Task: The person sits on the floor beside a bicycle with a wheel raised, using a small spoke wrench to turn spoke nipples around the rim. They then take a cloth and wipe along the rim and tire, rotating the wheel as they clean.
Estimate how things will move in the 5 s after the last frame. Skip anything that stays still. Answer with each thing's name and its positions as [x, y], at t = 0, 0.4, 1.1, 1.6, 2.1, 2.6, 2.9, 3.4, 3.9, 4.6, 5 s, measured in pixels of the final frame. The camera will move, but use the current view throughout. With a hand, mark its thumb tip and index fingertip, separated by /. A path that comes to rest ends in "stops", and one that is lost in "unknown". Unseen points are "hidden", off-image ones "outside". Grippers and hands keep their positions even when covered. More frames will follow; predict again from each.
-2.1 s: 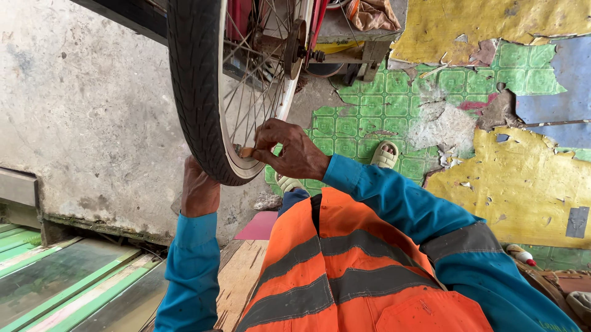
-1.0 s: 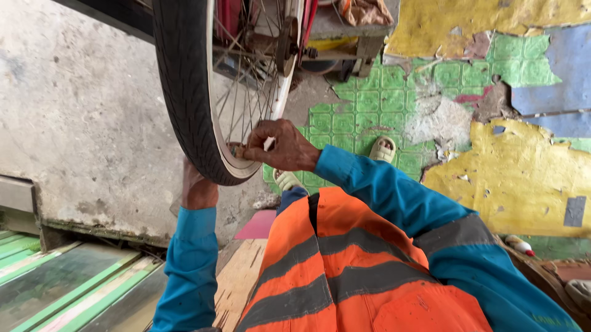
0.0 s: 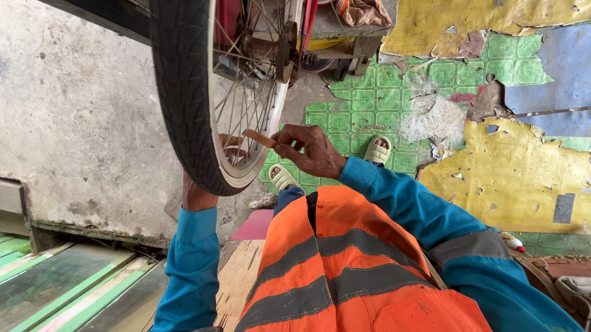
small orange-handled tool: [260, 138] [251, 152] [248, 155] [246, 157] [245, 155] [247, 152] [245, 155] [246, 148] [256, 149] [244, 156] [239, 157]
left hand: [224, 144]/[228, 135] [221, 152]/[227, 141] [217, 149]/[223, 136] [207, 153]/[218, 138] [214, 151]/[228, 140] [215, 150]/[226, 150] [220, 150]/[226, 141] [224, 164]/[212, 143] [227, 163]/[222, 143] [229, 171]/[227, 150] [227, 167]/[226, 151]
right hand: [276, 149]/[280, 149] [265, 158]/[267, 156] [260, 158]/[262, 156] [256, 155]/[262, 155] [259, 163]/[263, 161] [255, 158]/[263, 155] [255, 162]/[261, 160] [259, 149]/[262, 148] [278, 152]/[274, 145] [254, 157]/[257, 152] [247, 161]/[246, 157]

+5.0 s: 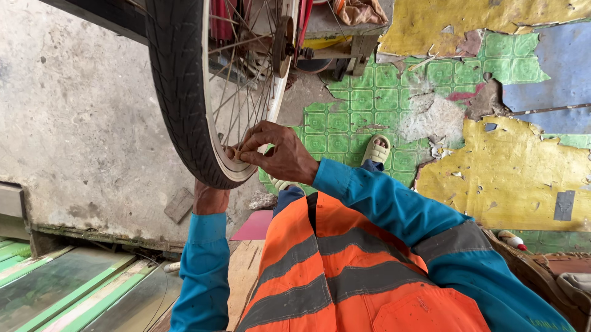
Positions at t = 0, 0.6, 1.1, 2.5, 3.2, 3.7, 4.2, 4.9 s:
small orange-handled tool: [237, 154] [236, 152] [238, 152] [239, 150] [245, 144] [251, 151] [244, 152] [238, 151]
left hand: [226, 166]/[225, 149] [226, 160]/[221, 143] [226, 158]/[227, 143] [208, 161]/[203, 141] [222, 155]/[218, 140] [227, 160]/[230, 144] [228, 165]/[222, 149] [218, 155]/[226, 144]
right hand: [246, 158]/[245, 154] [246, 157]/[250, 153] [245, 156]/[251, 152] [248, 157]/[252, 153] [258, 146]/[261, 143] [269, 154]/[272, 153] [257, 148]/[258, 147] [249, 157]/[255, 154]

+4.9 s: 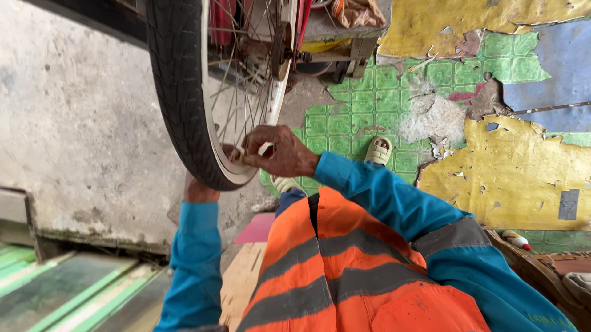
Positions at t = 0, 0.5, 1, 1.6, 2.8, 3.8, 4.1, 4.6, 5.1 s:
bicycle wheel with black tire and white rim: [225, 65] [226, 62] [265, 83] [289, 85] [265, 35] [255, 27] [254, 26] [258, 30] [258, 34]
small orange-handled tool: [239, 153] [242, 157] [367, 81] hidden outside stops
stained orange cloth: [358, 14] [358, 14] [358, 14] [358, 14] [397, 10] [272, 146] [260, 165] [279, 158] [269, 168]
left hand: [219, 158]/[227, 147] [219, 166]/[223, 153] [240, 172]/[240, 158] [243, 179]/[249, 164] [243, 189]/[235, 173] [240, 187]/[243, 170] stops
right hand: [250, 159]/[256, 156] [252, 160]/[253, 154] [369, 86]/[371, 89] outside/[385, 11] outside [263, 167]/[247, 163] [264, 163]/[252, 162] [272, 144]/[268, 148] [249, 153]/[249, 160]

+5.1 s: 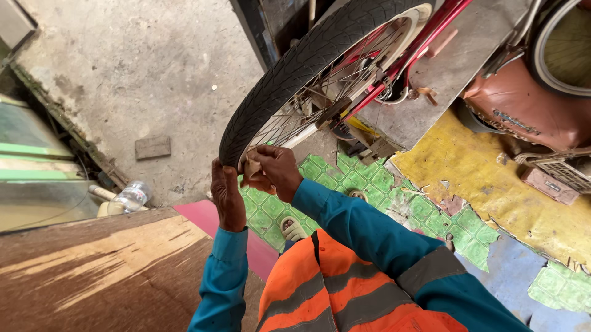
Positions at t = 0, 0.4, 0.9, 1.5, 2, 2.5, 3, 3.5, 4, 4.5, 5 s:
stained orange cloth: [256, 174] [255, 174] [253, 170] [266, 170] [269, 168] [260, 165] [257, 166] [264, 172] [254, 165] [263, 183] [278, 164]
left hand: [226, 167]/[236, 157] [226, 164]/[233, 155] [234, 161]/[234, 154] [244, 165]/[234, 150] [242, 161]/[237, 154] [242, 157]/[236, 150] [245, 163]/[228, 146] [239, 161]/[230, 148] [242, 161]/[231, 148] stops
right hand: [252, 152]/[246, 157] [256, 161]/[257, 162] [249, 171]/[249, 152] [266, 161]/[266, 151] [271, 173]/[260, 161] [261, 169]/[254, 155] [260, 174]/[256, 153] [263, 177]/[255, 163] [263, 172]/[252, 153] [260, 164]/[255, 148] [274, 168]/[269, 152]

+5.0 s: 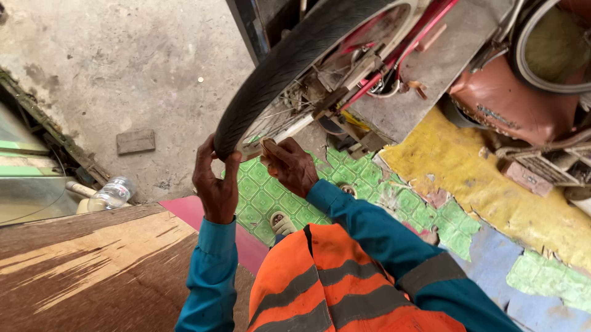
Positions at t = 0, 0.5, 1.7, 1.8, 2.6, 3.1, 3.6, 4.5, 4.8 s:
bicycle wheel with black tire and white rim: [319, 76] [323, 73] [325, 73] [325, 72] [326, 73] [331, 69] [328, 68] [324, 64] [321, 63]
stained orange cloth: [271, 157] [258, 160] [260, 155] [271, 167] [269, 162] [268, 157] [260, 149] [278, 149] [284, 148]
left hand: [237, 152]/[220, 136] [240, 151]/[222, 134] [242, 152]/[223, 136] [247, 156]/[224, 137] [247, 156]/[236, 146] [250, 155]/[240, 146] [247, 155]/[236, 147] [245, 150]/[235, 142] [248, 155]/[225, 137]
right hand: [267, 161]/[262, 144] [254, 154]/[251, 141] [263, 165]/[255, 150] [269, 163]/[262, 151] [273, 167]/[263, 150] [275, 163]/[263, 144] [271, 152]/[256, 137] [285, 147]/[269, 132] [284, 151]/[278, 150]

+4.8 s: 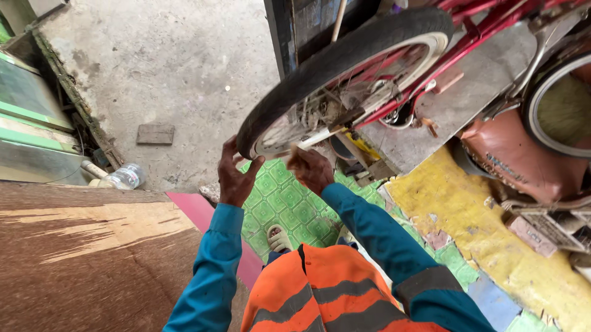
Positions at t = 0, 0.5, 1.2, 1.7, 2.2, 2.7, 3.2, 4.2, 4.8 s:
stained orange cloth: [295, 159] [275, 158] [268, 157] [272, 170] [277, 153] [264, 165] [275, 156] [267, 166] [271, 164]
left hand: [261, 158]/[243, 138] [259, 154]/[249, 143] [258, 150]/[247, 137] [259, 148]/[247, 131] [259, 149]/[246, 133] [259, 147]/[245, 128] [259, 155]/[235, 126] [254, 154]/[242, 143] [255, 154]/[243, 140]
right hand: [294, 162]/[290, 160] [282, 168]/[275, 161] [271, 148]/[273, 147] [271, 145]/[272, 145] [275, 151]/[276, 151] [264, 156]/[258, 152] [274, 170]/[274, 149] [269, 161]/[261, 156] [271, 173]/[267, 159]

